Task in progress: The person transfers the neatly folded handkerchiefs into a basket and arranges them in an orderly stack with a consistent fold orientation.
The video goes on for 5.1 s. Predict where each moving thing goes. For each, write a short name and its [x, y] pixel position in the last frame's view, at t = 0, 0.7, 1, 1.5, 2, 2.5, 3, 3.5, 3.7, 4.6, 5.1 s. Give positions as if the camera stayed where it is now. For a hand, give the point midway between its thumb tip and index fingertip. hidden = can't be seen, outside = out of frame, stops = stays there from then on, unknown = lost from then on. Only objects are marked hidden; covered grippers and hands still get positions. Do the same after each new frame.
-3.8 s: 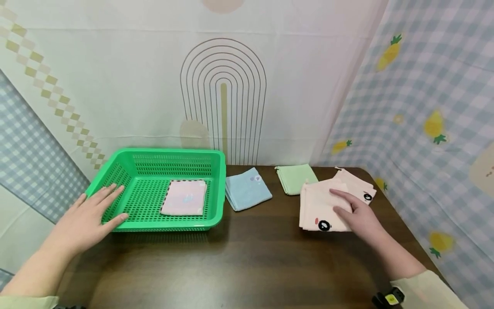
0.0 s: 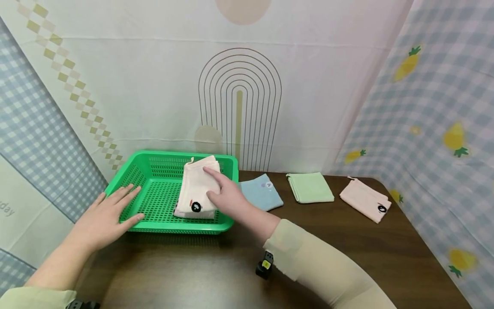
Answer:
pale pink folded handkerchief with black patch: [198, 186] [188, 187] [188, 187] [186, 189] [187, 192] [190, 195] [193, 197] stops
right hand: [207, 179] [196, 179] [195, 179] [194, 180] [195, 183] [201, 186] [203, 186] [203, 181] [201, 178] [203, 182] [213, 188]

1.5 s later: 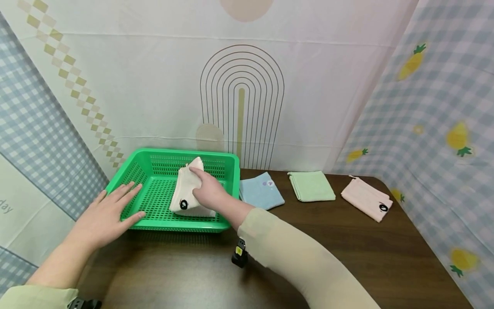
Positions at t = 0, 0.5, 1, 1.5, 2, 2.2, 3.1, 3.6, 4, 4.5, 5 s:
pale pink folded handkerchief with black patch: [188, 187] [188, 191] [191, 193] [194, 196] stops
right hand: [196, 178] [197, 181] [202, 184] [204, 185] [205, 180] [202, 176] [205, 180] [215, 187] [224, 191] [241, 197] [257, 203]

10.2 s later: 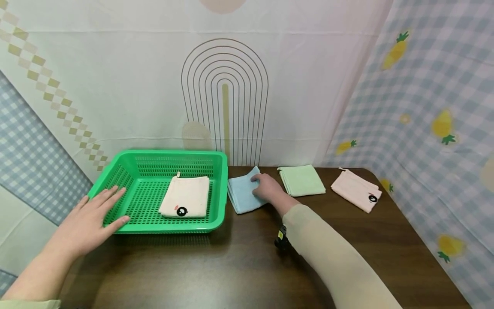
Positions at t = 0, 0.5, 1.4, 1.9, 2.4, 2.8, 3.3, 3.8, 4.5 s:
light blue folded handkerchief: [247, 191] [248, 189] [250, 189] [251, 188] [255, 185] [259, 183] [261, 176] [261, 171] [256, 168]
right hand: [255, 186] [256, 182] [259, 182] [260, 179] [265, 178] [271, 176] [274, 171] [274, 165] [270, 162]

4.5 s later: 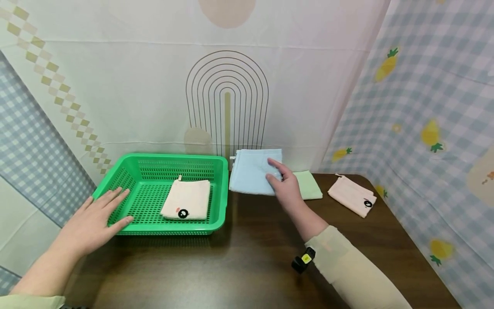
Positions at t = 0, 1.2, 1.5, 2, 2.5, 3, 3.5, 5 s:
light blue folded handkerchief: [255, 172] [223, 178] [214, 178] [202, 178] [194, 180] [187, 182] [183, 183] [179, 191]
right hand: [269, 166] [236, 172] [227, 172] [215, 172] [206, 173] [198, 175] [192, 177] [192, 184]

